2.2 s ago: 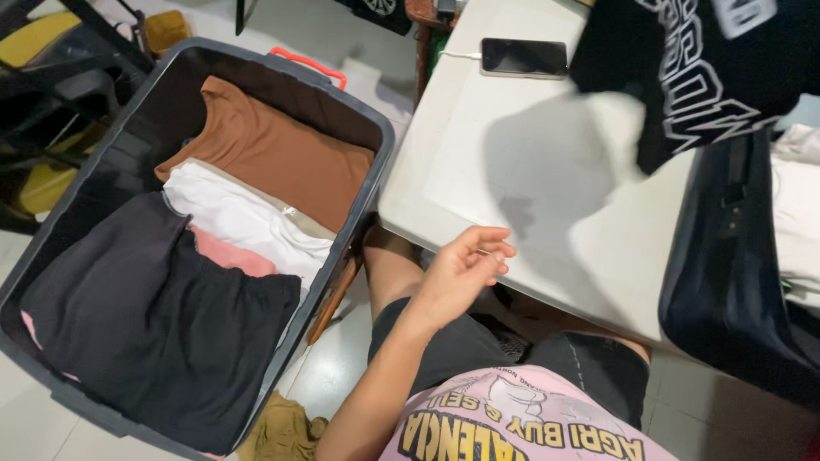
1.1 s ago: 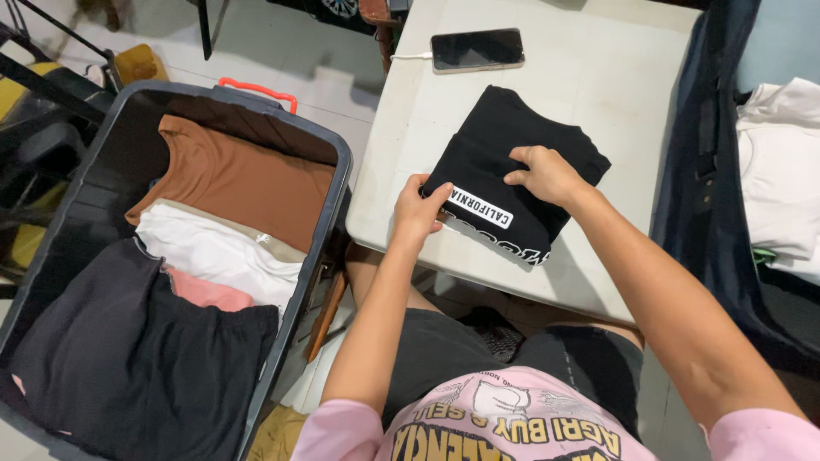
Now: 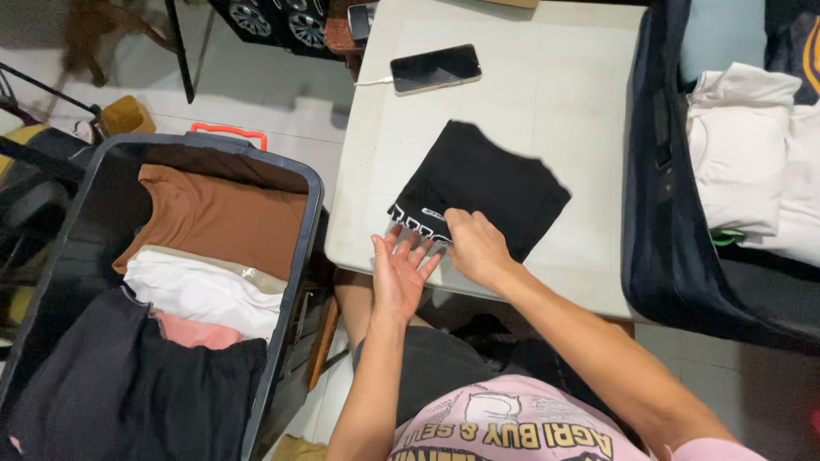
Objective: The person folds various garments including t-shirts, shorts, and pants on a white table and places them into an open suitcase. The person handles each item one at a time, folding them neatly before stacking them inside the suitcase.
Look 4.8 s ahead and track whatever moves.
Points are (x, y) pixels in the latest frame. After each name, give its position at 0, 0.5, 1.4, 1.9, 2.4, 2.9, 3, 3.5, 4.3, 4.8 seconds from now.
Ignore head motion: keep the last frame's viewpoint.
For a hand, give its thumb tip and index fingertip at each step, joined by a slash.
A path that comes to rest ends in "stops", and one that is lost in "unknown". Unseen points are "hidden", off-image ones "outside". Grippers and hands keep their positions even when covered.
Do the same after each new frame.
black printed t-shirt: (484, 195) (466, 215) (481, 184) (626, 151) outside (814, 312) (809, 309) outside hidden hidden
left hand: (372, 239)/(401, 223) (414, 228)/(430, 220) (442, 212)/(454, 198) (573, 192)/(568, 173) (804, 213)/(818, 126) (816, 299)/outside (812, 301)/outside (810, 259)/outside (432, 246)/(416, 214) (265, 351)/(242, 321)
right hand: (452, 247)/(448, 227) (481, 198)/(479, 178) (484, 216)/(486, 185) (636, 175)/(636, 140) outside outside outside outside (696, 243)/(693, 229) (423, 281)/(415, 265)

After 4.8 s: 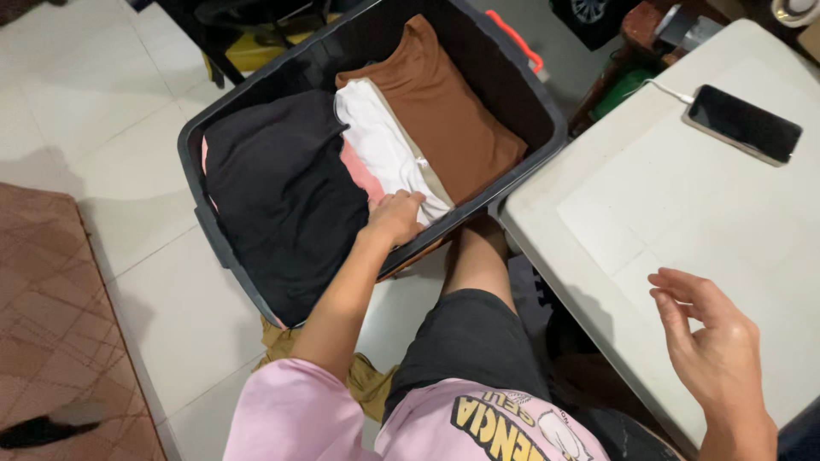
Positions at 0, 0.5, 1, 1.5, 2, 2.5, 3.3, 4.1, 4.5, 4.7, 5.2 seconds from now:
black and pink shorts bundle: (284, 199) (284, 199) (266, 185) (330, 157) outside (750, 294) (741, 299) outside outside outside outside
left hand: (418, 231)/(418, 195) (367, 242)/(310, 188) (342, 202)/(321, 192) (327, 121)/(317, 94) (641, 143)/(665, 159) (600, 284)/(600, 254) (749, 330)/(766, 297) (779, 323)/(782, 282) (816, 402)/outside (819, 409)/outside (781, 396)/(802, 365)
right hand: (660, 294)/(660, 275) (602, 313)/(601, 291) (584, 324)/(583, 301) (595, 317)/(587, 298) (804, 406)/(807, 388) (718, 328)/(730, 309) (747, 345)/(763, 327) outside outside outside outside

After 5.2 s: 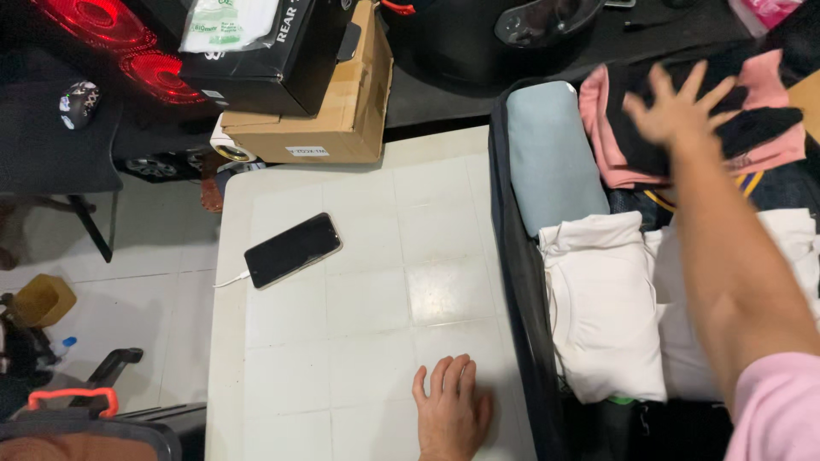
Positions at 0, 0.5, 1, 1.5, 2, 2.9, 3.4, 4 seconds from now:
black and pink shorts bundle: (692, 118) (668, 138) hidden hidden hidden hidden outside outside
gray drawstring sweatpants: outside outside outside outside outside (369, 309) (370, 329) (375, 322)
left hand: (484, 398)/(469, 363) (478, 398)/(462, 369) (347, 412)/(340, 387) outside outside outside outside/(376, 433) outside/(165, 456)
right hand: (630, 94)/(665, 57) (591, 135)/(595, 115) (299, 373)/(285, 351) outside outside (434, 372)/(401, 376) (433, 397)/(422, 375) (434, 394)/(432, 351)

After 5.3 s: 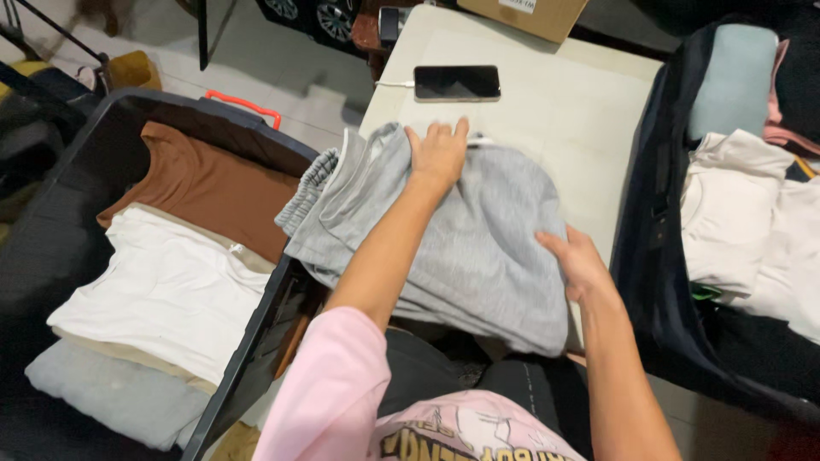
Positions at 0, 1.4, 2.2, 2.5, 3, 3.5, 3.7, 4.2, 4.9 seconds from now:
gray drawstring sweatpants: (442, 237) (448, 241) (454, 245) (458, 248) (480, 248) (447, 239) (444, 237) (445, 234) (459, 246)
left hand: (452, 149)/(458, 129) (536, 258)/(551, 252) (353, 157)/(343, 148) (403, 161)/(398, 157) (547, 278)/(529, 234) (467, 221)/(463, 206) (468, 236)/(457, 195) (542, 188)/(545, 141) (528, 234)/(500, 203)
right hand: (542, 235)/(540, 225) (568, 254)/(571, 246) (568, 252)/(572, 243) (571, 251)/(574, 243) (595, 257)/(591, 224) (476, 247)/(485, 216) (538, 243)/(541, 227) (499, 285)/(532, 252) (532, 289)/(525, 260)

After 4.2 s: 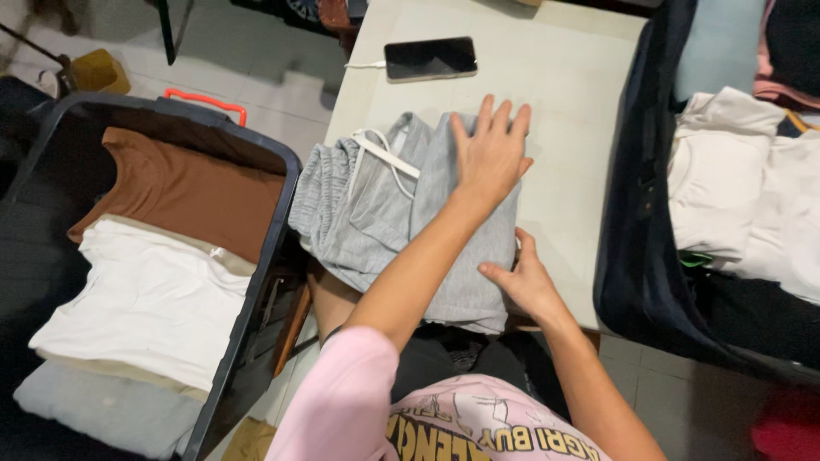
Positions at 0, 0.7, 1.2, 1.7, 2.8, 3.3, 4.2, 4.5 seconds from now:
black printed t-shirt: (758, 311) (758, 311) (758, 311) (758, 311) (758, 311) (758, 311) (764, 330) outside
gray drawstring sweatpants: (423, 218) (437, 229) (445, 223) (445, 236) (778, 179) (522, 226) (513, 219) (509, 222)
left hand: (518, 163)/(517, 113) (506, 212)/(476, 181) (394, 189)/(413, 183) (435, 223)/(421, 210) (765, 144)/(775, 90) (512, 194)/(489, 178) (504, 196)/(479, 184) (500, 197)/(479, 187)
right hand: (481, 265)/(514, 229) (512, 267)/(506, 238) (419, 274)/(426, 221) (486, 225)/(495, 214) outside (776, 283)/(782, 258) (748, 345)/(724, 302) outside

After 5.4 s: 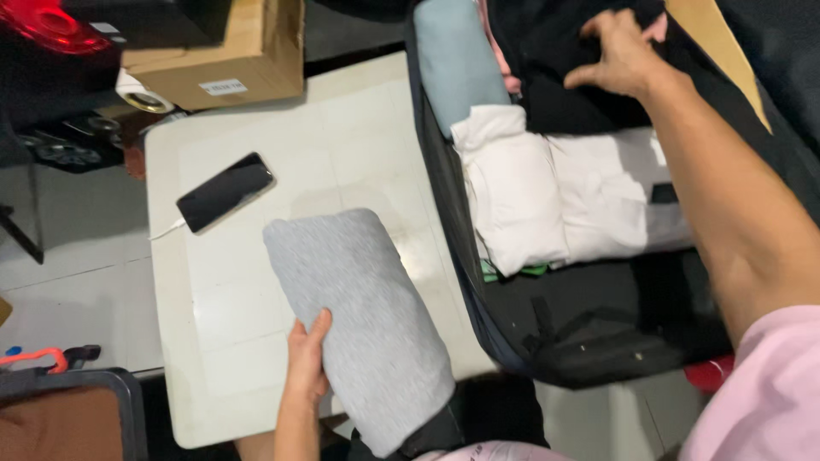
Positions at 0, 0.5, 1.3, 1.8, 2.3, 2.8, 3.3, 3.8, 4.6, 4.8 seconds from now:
black printed t-shirt: (589, 77) (588, 95) (588, 95) (588, 95) hidden hidden hidden hidden hidden hidden
gray drawstring sweatpants: (363, 323) (706, 158) (617, 307) (612, 288) (517, 367) hidden hidden hidden hidden hidden
white top: outside outside outside outside outside outside outside outside (294, 215) (299, 199)
left hand: (326, 313)/(321, 301) (564, 244)/(575, 179) (630, 276)/(645, 239) (531, 344)/(551, 249) (331, 357)/(307, 328) outside outside outside outside (253, 453)/(253, 424)
right hand: (573, 91)/(585, 36) (805, 97)/(806, 90) (667, 291)/(678, 271) (653, 268)/(666, 246) (445, 361)/(449, 319) outside outside outside (233, 198)/(251, 179) (266, 256)/(258, 232)

